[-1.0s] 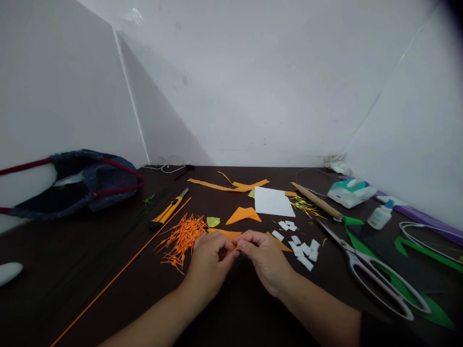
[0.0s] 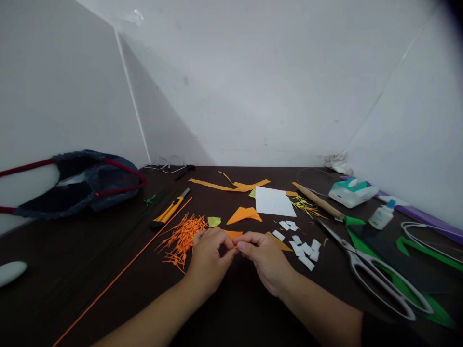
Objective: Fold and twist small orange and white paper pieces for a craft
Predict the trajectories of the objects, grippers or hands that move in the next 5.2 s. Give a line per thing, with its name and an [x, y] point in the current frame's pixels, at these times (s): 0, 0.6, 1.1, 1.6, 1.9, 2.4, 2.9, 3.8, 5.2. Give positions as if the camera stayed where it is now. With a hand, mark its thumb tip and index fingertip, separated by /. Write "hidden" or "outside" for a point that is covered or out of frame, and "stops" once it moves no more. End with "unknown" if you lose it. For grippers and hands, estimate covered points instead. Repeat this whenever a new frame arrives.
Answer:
twisted orange paper piece: [235, 244] [240, 248] [242, 246] [237, 264] [237, 263] [235, 275] [234, 275] [239, 267] [244, 251]
left hand: [235, 247]/[231, 254] [240, 252]/[236, 257] [244, 252]/[238, 258] [247, 256]/[242, 266] [245, 253]/[245, 265] [247, 254]/[246, 268] [246, 255]/[246, 268] [248, 257]/[246, 271] [247, 260]/[248, 271]
right hand: [238, 246]/[236, 243] [242, 239]/[250, 253] [247, 242]/[240, 234] [241, 241]/[252, 249] [252, 235]/[242, 237] [241, 240]/[249, 249] [246, 246]/[245, 249] [245, 246]/[250, 253] [245, 242]/[257, 250]

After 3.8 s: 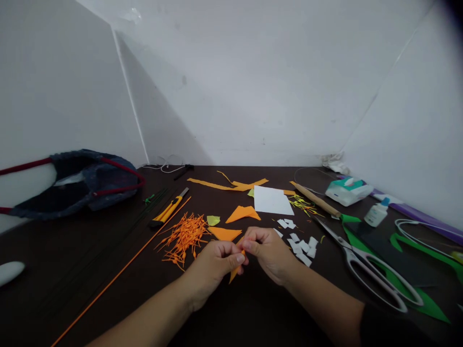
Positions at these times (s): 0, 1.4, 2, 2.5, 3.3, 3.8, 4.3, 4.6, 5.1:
twisted orange paper piece: [238, 264] [243, 248] [242, 246] stops
left hand: [247, 254]/[245, 268] [246, 257]/[247, 268] [244, 255]/[246, 266] [245, 256]/[247, 268] [242, 258]/[239, 268] [238, 256]/[239, 262] [238, 253]/[236, 266] [239, 254]/[237, 267] [233, 253]/[233, 262]
right hand: [244, 243]/[249, 250] [244, 240]/[256, 247] [245, 236]/[252, 243] [249, 235]/[245, 234] [244, 234]/[258, 258] [246, 230]/[257, 255] [247, 243]/[247, 239] [248, 235]/[255, 244] [248, 232]/[259, 246]

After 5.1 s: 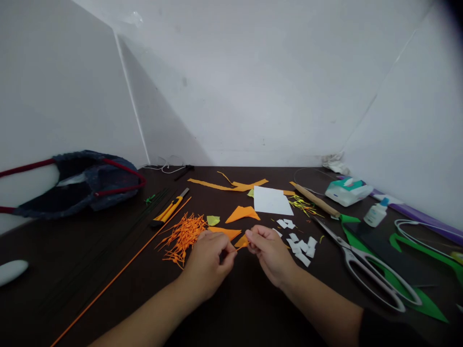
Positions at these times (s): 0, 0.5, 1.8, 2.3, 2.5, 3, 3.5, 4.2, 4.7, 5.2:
twisted orange paper piece: [242, 243] [243, 243] [238, 244] [240, 244] [241, 244] [237, 250] [240, 241] [239, 246] [238, 245] [241, 254]
left hand: [232, 253]/[232, 261] [234, 254]/[233, 260] [235, 245]/[232, 245] [239, 250]/[235, 250] [239, 251]/[236, 252] [236, 256]/[238, 246] [241, 250]/[238, 263] [237, 254]/[236, 260] [238, 250]/[236, 259] [243, 258]/[242, 268]
right hand: [247, 232]/[257, 245] [249, 229]/[255, 244] [242, 245]/[240, 242] [244, 238]/[246, 246] [245, 237]/[249, 251] [242, 240]/[246, 255] [241, 244]/[244, 258] [240, 245]/[245, 258] [243, 253]/[237, 236] [242, 249]/[244, 255]

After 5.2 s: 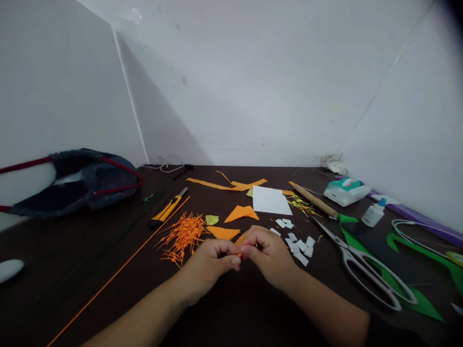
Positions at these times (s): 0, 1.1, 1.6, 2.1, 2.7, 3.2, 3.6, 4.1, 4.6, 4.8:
twisted orange paper piece: [239, 254] [238, 246] [236, 253] [237, 246] [228, 240] [215, 229] [178, 217] hidden hidden hidden
stack of orange paper triangles: [224, 232] [224, 232] [224, 232] [224, 232] [224, 232] [224, 232] [224, 232] [218, 235] [223, 223] [218, 228]
left hand: [241, 258]/[240, 268] [237, 252]/[236, 261] [235, 257]/[231, 263] [239, 249]/[240, 261] [230, 234]/[228, 243] [215, 225]/[216, 231] [179, 219]/[177, 217] [213, 249]/[217, 247] [211, 239]/[215, 232] [218, 235]/[214, 227]
right hand: [241, 249]/[243, 255] [242, 248]/[237, 236] [239, 247]/[242, 249] [239, 245]/[243, 248] [240, 240]/[237, 240] [214, 283]/[216, 291] [224, 266]/[224, 273] [228, 244]/[227, 235] [234, 230]/[236, 236] [231, 236]/[232, 240]

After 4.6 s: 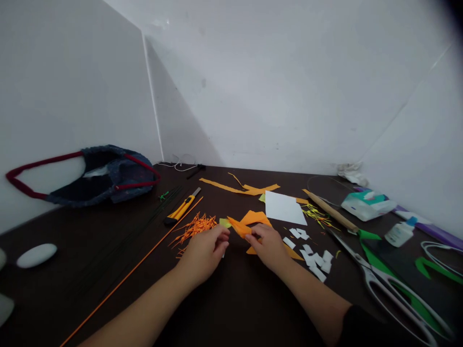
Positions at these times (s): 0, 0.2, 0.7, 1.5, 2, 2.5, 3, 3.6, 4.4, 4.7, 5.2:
stack of orange paper triangles: [240, 228] [239, 234] [242, 240] [249, 237] [254, 236] [260, 259] stops
single orange paper triangle: hidden hidden hidden hidden [238, 235] [235, 262] [270, 291] [275, 301] [264, 298] stops
small white paper piece: [222, 251] [222, 251] [222, 251] [222, 251] [222, 251] [222, 251] [222, 251] [222, 251] [226, 249] [240, 239] [245, 247]
left hand: [227, 243]/[230, 236] [235, 240]/[231, 231] [240, 241]/[238, 235] [240, 241]/[239, 242] [236, 239]/[232, 241] [238, 255]/[233, 254] [256, 287]/[260, 285] [261, 297]/[267, 306] [225, 254]/[223, 258] [237, 240]/[234, 245] [249, 249]/[244, 255]
right hand: [249, 236]/[250, 241] [247, 242]/[248, 246] [246, 245]/[246, 247] [251, 242]/[247, 251] [252, 237]/[248, 246] [253, 233]/[249, 223] [291, 282]/[280, 267] [293, 240]/[289, 241] [305, 231]/[303, 232] [265, 239]/[260, 234] [251, 254]/[249, 252]

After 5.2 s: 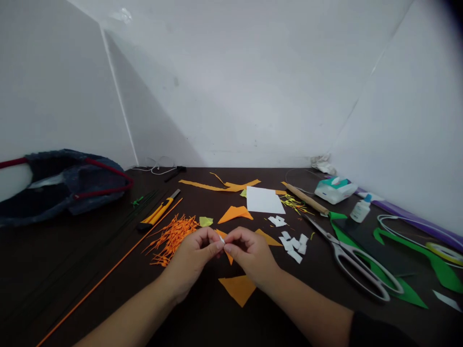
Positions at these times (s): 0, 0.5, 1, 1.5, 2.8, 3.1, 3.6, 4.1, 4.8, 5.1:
left hand: [225, 240]/[221, 247] [229, 240]/[230, 250] [230, 241]/[233, 253] [231, 240]/[232, 252] [227, 238]/[221, 257] [227, 239]/[229, 254] [229, 246]/[223, 269] [235, 262]/[229, 283] [223, 241]/[216, 262] [228, 245]/[222, 264]
right hand: [228, 246]/[226, 245] [234, 242]/[232, 243] [231, 246]/[226, 239] [233, 244]/[230, 247] [224, 247]/[218, 244] [231, 241]/[224, 244] [227, 258]/[228, 266] [217, 270]/[231, 276] [228, 257]/[227, 251] [226, 257]/[224, 245]

